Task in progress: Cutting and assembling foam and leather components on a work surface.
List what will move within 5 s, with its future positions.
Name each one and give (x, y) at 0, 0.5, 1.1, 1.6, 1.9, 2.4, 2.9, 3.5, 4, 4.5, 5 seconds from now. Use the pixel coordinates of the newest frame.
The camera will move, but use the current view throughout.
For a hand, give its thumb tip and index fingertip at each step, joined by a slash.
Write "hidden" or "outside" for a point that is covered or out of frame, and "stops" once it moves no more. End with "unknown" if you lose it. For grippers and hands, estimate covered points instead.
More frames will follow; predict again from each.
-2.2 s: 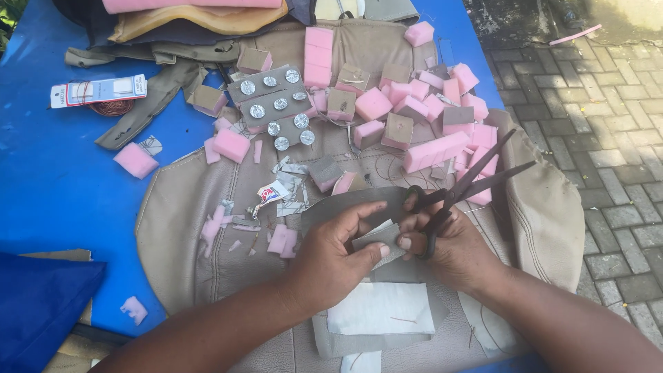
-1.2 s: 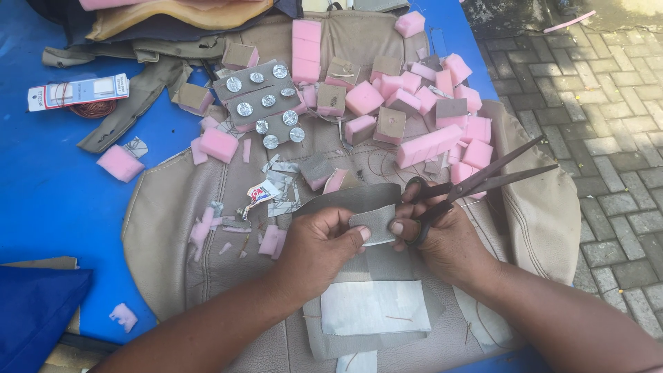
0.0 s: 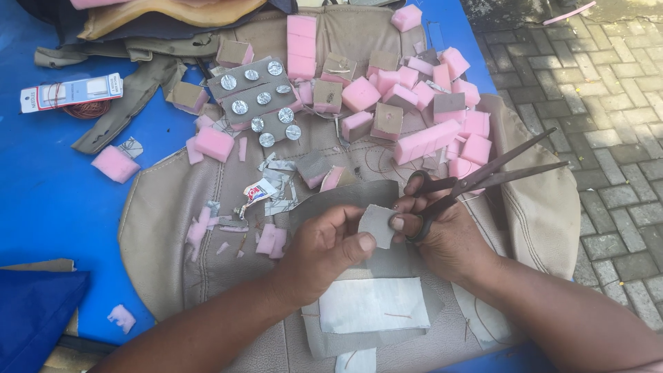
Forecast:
black-handled scissors: (466, 184) (470, 184) (472, 195) (467, 205) (467, 204) (469, 201) (472, 199) (465, 215) (477, 189) (467, 203) (465, 208)
small grey leather piece: (377, 225) (379, 244) (375, 220) (373, 223) (373, 225) (373, 224) (374, 225) (371, 241) (376, 222) (374, 234) (374, 230)
left hand: (369, 241)/(375, 223) (344, 233)/(378, 233) (356, 232)/(362, 219) (359, 233)/(370, 216) (356, 232)/(372, 218) (362, 229)/(370, 218) (363, 229)/(371, 225) (358, 240)/(364, 238) (385, 256)/(384, 237) (367, 238)/(342, 259) (377, 235)/(381, 229)
right hand: (394, 221)/(407, 195) (403, 233)/(402, 200) (393, 219)/(407, 197) (391, 228)/(412, 195) (390, 228)/(409, 198) (390, 228)/(410, 198) (393, 223)/(410, 198) (388, 234)/(407, 204) (399, 215)/(417, 193) (386, 234)/(403, 207) (388, 231)/(406, 204)

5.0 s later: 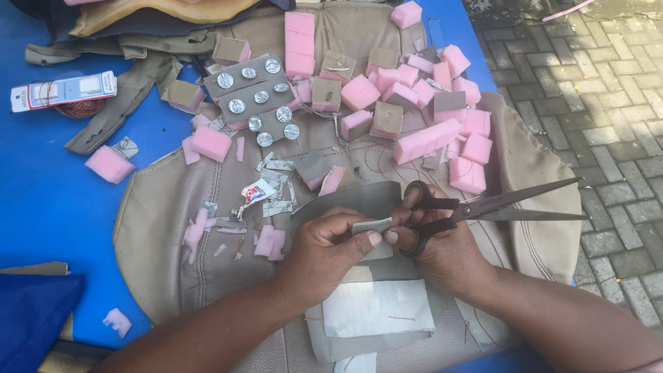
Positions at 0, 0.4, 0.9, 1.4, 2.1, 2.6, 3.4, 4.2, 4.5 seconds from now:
black-handled scissors: (466, 210) (432, 220) (378, 225) (378, 225) (375, 226) (374, 222) (376, 220) (374, 221) (370, 227)
small grey leather piece: (374, 232) (333, 207) (322, 199) (322, 203) (322, 206) (321, 200) (315, 199) (320, 203) (323, 207)
left hand: (377, 237)/(381, 231) (340, 214)/(349, 214) (326, 206)/(335, 208) (331, 211)/(337, 213) (330, 214)/(333, 219) (334, 204)/(340, 206) (330, 203)/(334, 203) (337, 211)/(340, 211) (342, 220)/(343, 222)
right hand: (388, 234)/(407, 206) (377, 277)/(380, 254) (384, 277)/(402, 244) (380, 276)/(406, 243) (374, 277)/(399, 247) (377, 268)/(400, 243) (382, 266)/(406, 243) (378, 267)/(404, 243) (374, 276)/(399, 245)

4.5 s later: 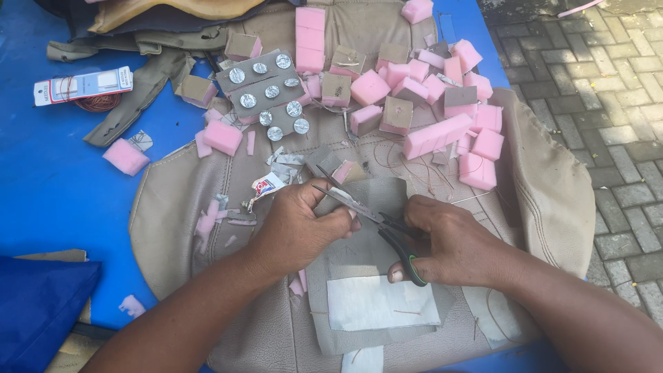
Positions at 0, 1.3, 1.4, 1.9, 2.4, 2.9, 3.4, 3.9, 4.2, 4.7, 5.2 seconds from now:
black-handled scissors: (379, 221) (380, 216) (380, 216) (380, 221) (380, 218) (386, 222) (388, 214) (384, 216) (380, 216) (379, 223) (395, 226)
small grey leather piece: (334, 199) (324, 191) (325, 192) (334, 200) (337, 200) (341, 202) (346, 197) (341, 196) (336, 197) (341, 208) (348, 213)
left hand: (352, 212)/(352, 215) (339, 194)/(347, 194) (339, 194)/(346, 193) (345, 201)/(346, 208) (345, 201)/(352, 203) (347, 200)/(355, 203) (346, 206)/(351, 206) (346, 195)/(349, 205) (344, 196)/(345, 207) (354, 211)/(352, 221) (346, 210)/(351, 218)
right hand: (383, 269)/(408, 239) (387, 256)/(407, 238) (389, 258)/(407, 237) (383, 265)/(402, 238) (386, 259)/(404, 242) (395, 268)/(404, 243) (397, 260)/(404, 243) (388, 260)/(403, 235) (386, 260)/(403, 237) (383, 273)/(398, 242) (411, 274)/(400, 250)

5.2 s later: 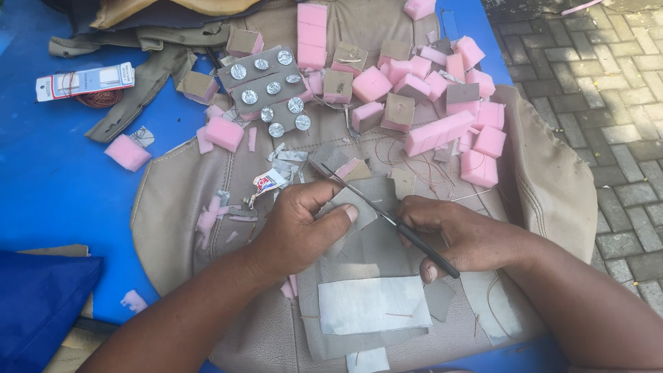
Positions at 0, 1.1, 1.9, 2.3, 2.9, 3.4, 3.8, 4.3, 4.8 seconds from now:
black-handled scissors: (396, 223) (419, 202) (388, 208) (384, 211) (383, 213) (381, 214) (380, 213) (384, 216) (385, 220)
small grey leather piece: (349, 210) (377, 233) (312, 177) (322, 184) (322, 184) (327, 186) (329, 186) (327, 188) (336, 195)
left hand: (347, 207)/(352, 215) (378, 245)/(374, 245) (326, 185)/(333, 177) (343, 191)/(347, 184) (342, 185)/(349, 181) (345, 191)/(351, 183) (345, 190)/(351, 185) (341, 188)/(350, 188) (351, 189)/(352, 198)
right hand: (412, 271)/(401, 247) (391, 239)/(392, 232) (382, 255)/(401, 229) (382, 255)/(399, 233) (380, 254)/(401, 236) (378, 259)/(396, 240) (378, 255)/(396, 240) (383, 263)/(395, 243) (386, 273)/(391, 246)

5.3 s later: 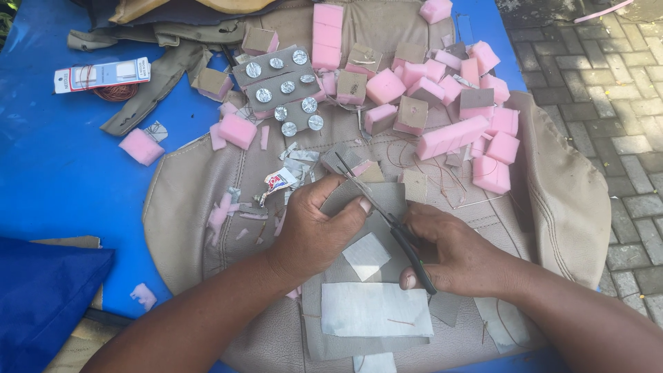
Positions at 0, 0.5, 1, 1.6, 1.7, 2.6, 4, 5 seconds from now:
black-handled scissors: (392, 222) (390, 216) (398, 225) (399, 224) (400, 229) (409, 252) (398, 255) (423, 198)
small grey leather piece: (344, 196) (342, 196) (344, 194) (351, 192) (353, 195) (363, 221) (371, 242) (370, 217)
left hand: (364, 196)/(362, 205) (361, 195)/(363, 198) (362, 198)/(356, 174) (364, 199)/(351, 148) (368, 207)/(373, 164) (382, 243)/(388, 225) (385, 256)/(387, 234) (372, 212)/(377, 214)
right hand: (391, 272)/(401, 249) (390, 263)/(407, 251) (401, 269)/(402, 251) (406, 273)/(407, 258) (413, 280)/(410, 267) (468, 315)/(442, 289) (456, 316)/(450, 291) (419, 250)/(423, 237)

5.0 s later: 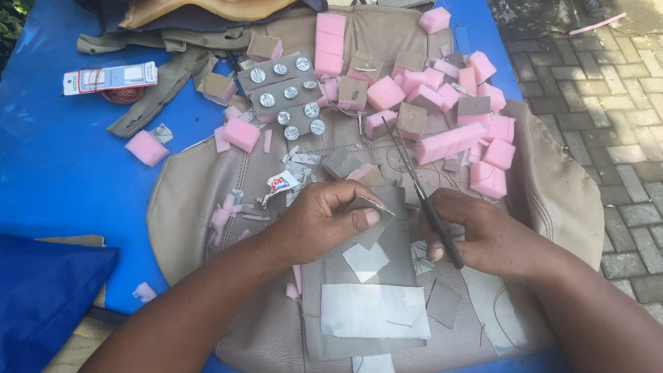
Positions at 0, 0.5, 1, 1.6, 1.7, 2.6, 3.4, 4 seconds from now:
black-handled scissors: (423, 199) (405, 187) (389, 173) stops
small grey leather piece: (371, 217) (375, 220) (390, 237) (398, 252) (398, 250) (397, 242) (426, 211) (409, 220)
long pink foam block: (450, 143) (450, 143) (450, 143) (450, 143) (450, 143) (412, 228) (397, 218) (412, 192)
left hand: (373, 212)/(378, 214) (367, 205)/(368, 225) (394, 232)/(397, 239) (382, 234)/(382, 241) (380, 233)/(380, 241) (387, 220)/(393, 220) (374, 236)/(392, 198) (387, 240)/(398, 201)
right hand: (419, 249)/(422, 238) (439, 219)/(447, 204) (393, 260)/(397, 232) (437, 182)/(433, 180) (462, 149)/(468, 130) (421, 233)/(405, 210) (441, 217)/(437, 207) (418, 224)/(420, 220)

